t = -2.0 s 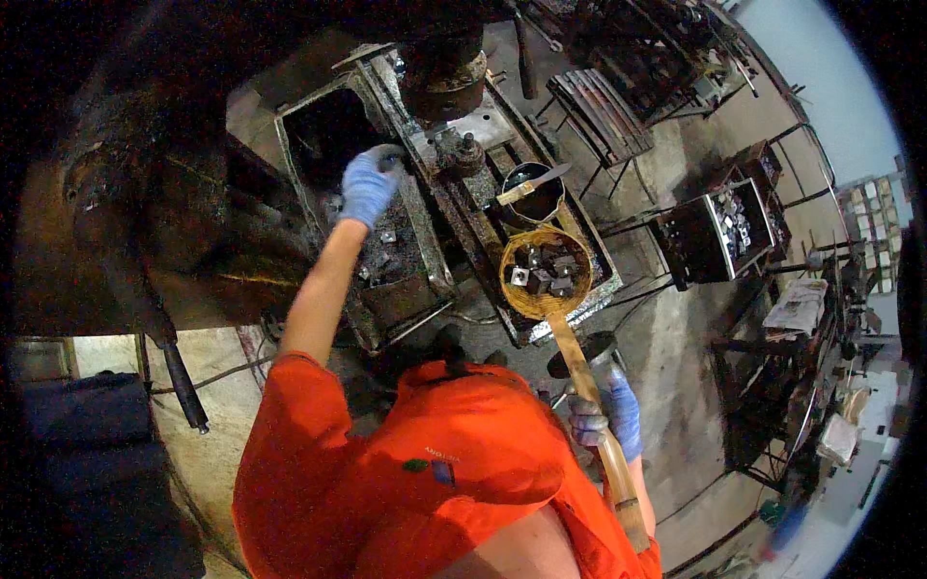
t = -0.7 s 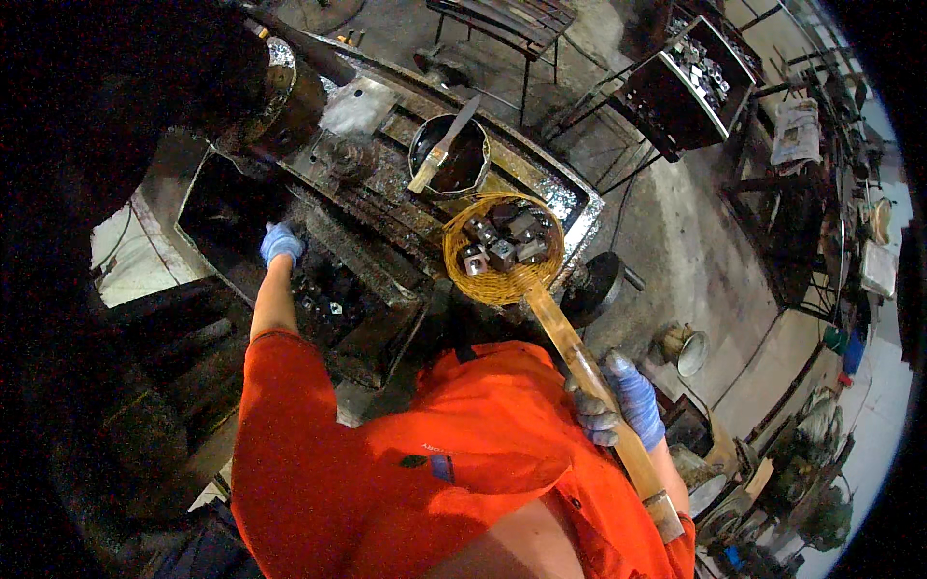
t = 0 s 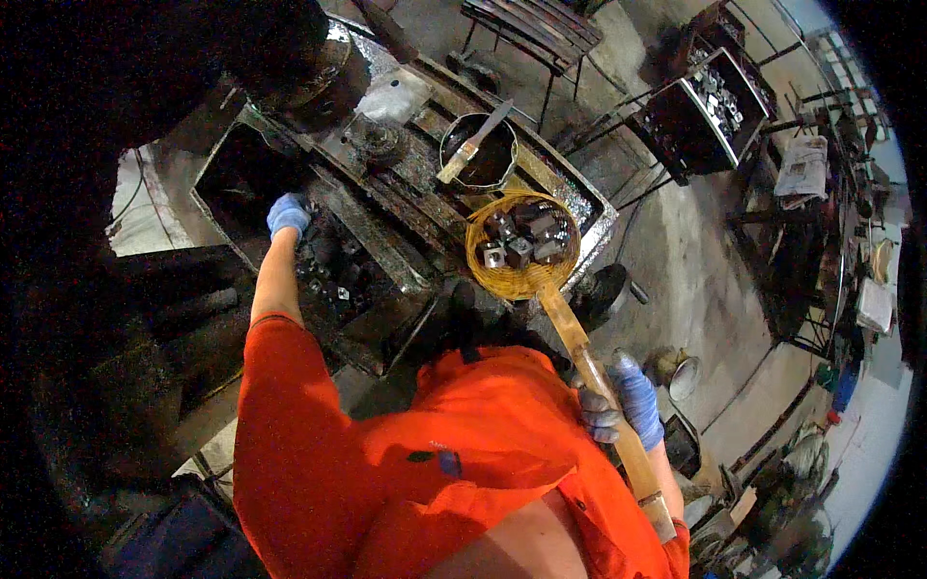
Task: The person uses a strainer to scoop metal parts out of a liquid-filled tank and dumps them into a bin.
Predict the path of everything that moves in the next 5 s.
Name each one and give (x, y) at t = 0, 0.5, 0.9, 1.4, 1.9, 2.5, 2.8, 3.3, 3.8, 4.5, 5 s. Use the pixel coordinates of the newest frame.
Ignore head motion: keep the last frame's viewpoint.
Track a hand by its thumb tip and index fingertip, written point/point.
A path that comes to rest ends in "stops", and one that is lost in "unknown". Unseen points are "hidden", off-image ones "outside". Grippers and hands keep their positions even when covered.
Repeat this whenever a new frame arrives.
handful of square metal parts: (294, 203) (315, 195) (314, 204) (293, 203) (499, 230) hidden hidden hidden hidden hidden hidden
handful of square metal parts: hidden hidden hidden hidden hidden hidden (320, 230) (323, 225) (323, 227) (321, 220) (296, 204)
left hand: (305, 211)/(302, 202) (327, 201)/(313, 189) (325, 216)/(318, 201) (301, 207)/(291, 195) (498, 253)/(514, 222) (324, 242)/(312, 220) (327, 256)/(328, 231) (322, 239)/(324, 230) (322, 239)/(319, 230) (330, 232)/(323, 224) (306, 214)/(300, 201)
right hand: (625, 352)/(583, 382) (621, 353)/(580, 383) (620, 355)/(579, 383) (627, 352)/(574, 373) (641, 333)/(583, 363) (647, 327)/(586, 355) (646, 335)/(586, 362) (643, 341)/(581, 364) (651, 338)/(585, 364) (649, 341)/(588, 365) (654, 333)/(591, 361)

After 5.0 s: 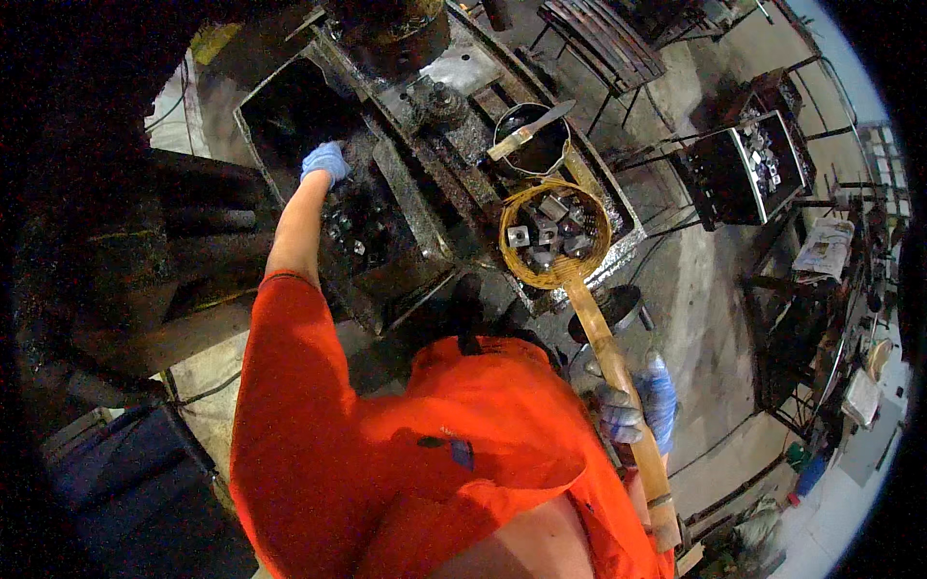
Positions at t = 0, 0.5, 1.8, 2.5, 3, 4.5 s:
long-handled bamboo strainer: (574, 285) (573, 287) (573, 289) (576, 308) (571, 324) (685, 424)
batch of square metal parts: (552, 230) (551, 232) (548, 234) (580, 253) (573, 257) (706, 419)
handful of square metal parts: (336, 152) (338, 172) (358, 164) (583, 235) hidden hidden
left hand: (343, 164)/(340, 150) (341, 178)/(344, 170) (373, 178)/(371, 167) (574, 265)/(597, 242) (534, 317)/(539, 308) (722, 381)/(725, 374)
right hand: (660, 354)/(594, 367) (661, 361)/(598, 371) (660, 358)/(600, 366) (635, 371)/(592, 381) (608, 401)/(572, 414) (671, 443)/(665, 431)

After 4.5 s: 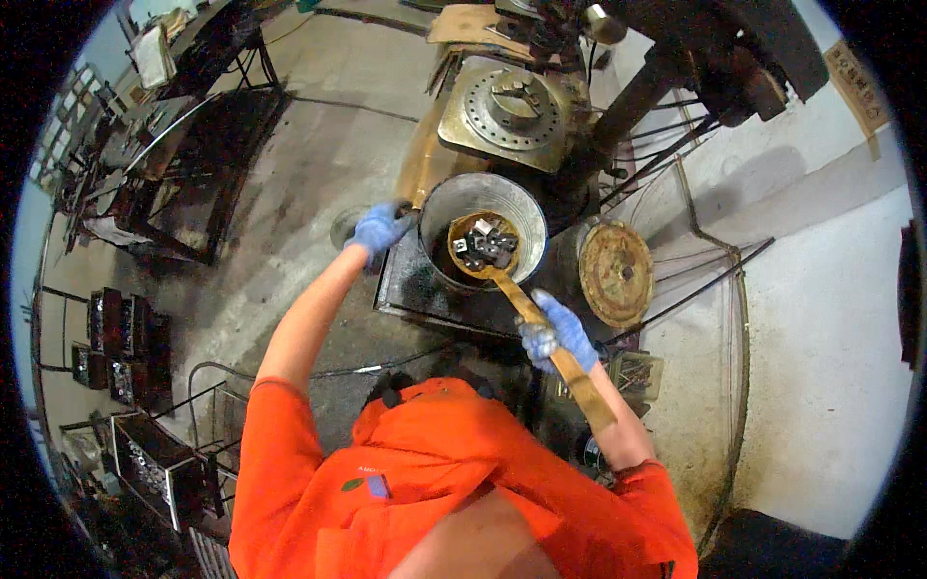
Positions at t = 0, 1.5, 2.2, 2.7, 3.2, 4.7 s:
long-handled bamboo strainer: (504, 282) (495, 315) (519, 296) (497, 310) (523, 296) (486, 310)
galvanized metal bucket: (482, 230) (503, 274) stops
batch of square metal parts: (484, 243) (485, 274) (497, 260) (494, 267) (497, 267) (482, 267)
left hand: (419, 216)/(409, 205) (471, 224)/(473, 210) (466, 221)/(468, 207) (478, 224)/(481, 208) (476, 229)/(478, 217) (467, 223)/(469, 209)
right hand: (538, 292)/(524, 320) (507, 332)/(507, 359) (544, 321)/(539, 342) (516, 336)/(512, 357) (537, 332)/(542, 352) (515, 331)/(512, 356)

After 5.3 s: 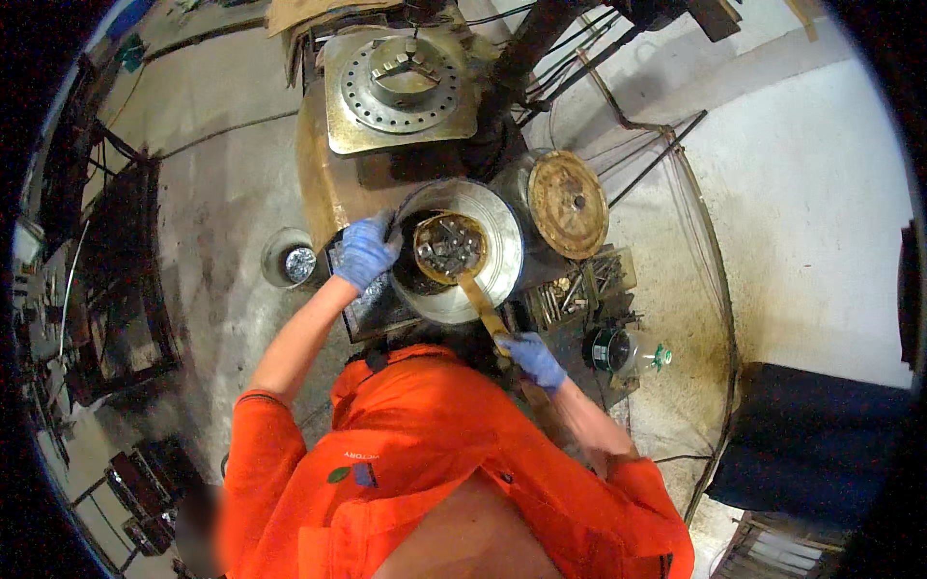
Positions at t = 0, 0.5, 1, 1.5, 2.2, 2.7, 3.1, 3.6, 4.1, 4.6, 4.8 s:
long-handled bamboo strainer: (468, 284) (446, 300) (466, 284) (423, 289) (439, 298) (467, 297) (472, 278) (493, 292) (499, 313) stops
galvanized metal bucket: (456, 250) (448, 253) (455, 255) (436, 237) (437, 236) (444, 237) (436, 237) (440, 228) stops
batch of square metal parts: (449, 246) (426, 263) (434, 260) (398, 247) (423, 257) (445, 247) (451, 230) (470, 247) (476, 270) stops
left hand: (399, 230)/(392, 218) (389, 238)/(383, 225) (397, 238)/(393, 219) (374, 233)/(364, 222) (380, 197)/(374, 192) (382, 206)/(375, 195) (382, 201)/(376, 194) (387, 193)/(384, 191) stops
right hand: (498, 342)/(498, 349) (491, 300)/(486, 317) (487, 314)/(505, 332) (475, 316)/(466, 341) (499, 350)/(484, 367) (545, 346)/(521, 376) (561, 333)/(529, 363) (610, 359)/(578, 376) (582, 385)/(564, 386) (595, 374)/(571, 398) (593, 372)/(572, 396)

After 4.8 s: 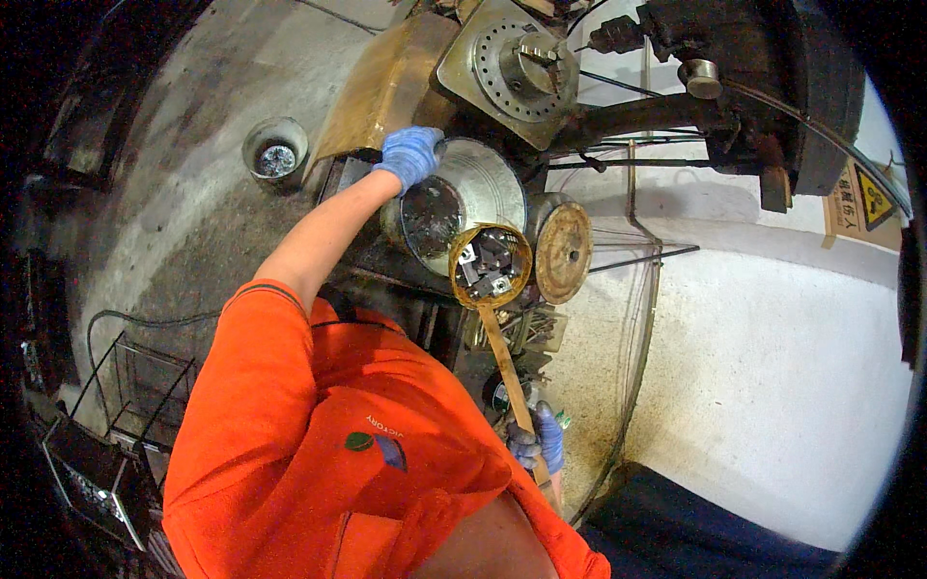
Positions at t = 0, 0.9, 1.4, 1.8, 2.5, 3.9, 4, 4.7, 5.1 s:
long-handled bamboo strainer: (487, 313) (486, 314) (505, 302) (565, 288) (571, 304) (572, 301) (572, 300) (571, 286) (568, 282)
batch of square metal parts: (490, 265) (490, 268) (500, 246) (557, 223) (566, 235) (571, 235) (573, 231) (560, 219) (553, 214)
left hand: (444, 146)/(437, 141) (443, 147)/(436, 141) (443, 147)/(434, 135) (402, 199)/(401, 185) (585, 343)/(559, 369) (581, 356)/(544, 374) (581, 358)/(544, 372) (586, 339)/(559, 350) (587, 328)/(553, 345)
right hand: (545, 405)/(517, 419) (544, 405)/(512, 416) (582, 401)/(543, 414) (637, 411)/(592, 422) (640, 433)/(589, 442) (639, 439)/(583, 442) (641, 442)/(583, 445) (649, 414)/(598, 429) (648, 395)/(600, 414)

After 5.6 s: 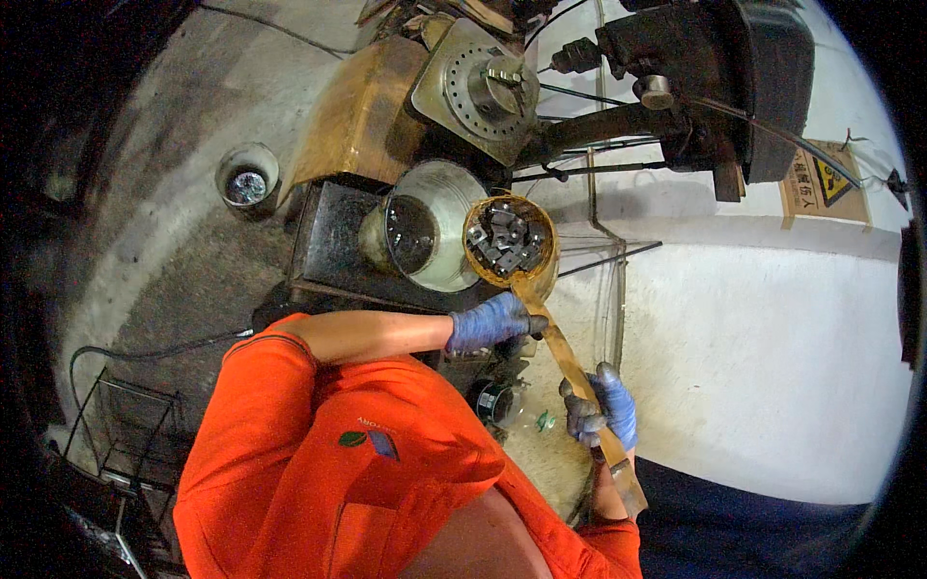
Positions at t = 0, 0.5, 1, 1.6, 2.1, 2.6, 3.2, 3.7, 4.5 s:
long-handled bamboo strainer: (527, 294) (522, 302) (528, 295) (514, 275) (164, 168) (50, 248) hidden hidden hidden
batch of square metal parts: (507, 239) (504, 251) (516, 240) (498, 214) (103, 133) hidden hidden hidden hidden
left hand: (543, 327)/(530, 335) (545, 326)/(535, 340) (525, 320)/(525, 323) (175, 330)/(177, 330) (110, 327)/(114, 328) (97, 412)/(101, 409) (127, 419)/(131, 413) (108, 440)/(108, 437) (70, 442)/(74, 443)
right hand: (606, 364)/(570, 390) (594, 363)/(565, 386) (618, 374)/(570, 395) (630, 370)/(566, 394) (282, 197)/(216, 278) (54, 211)/(62, 234) unknown

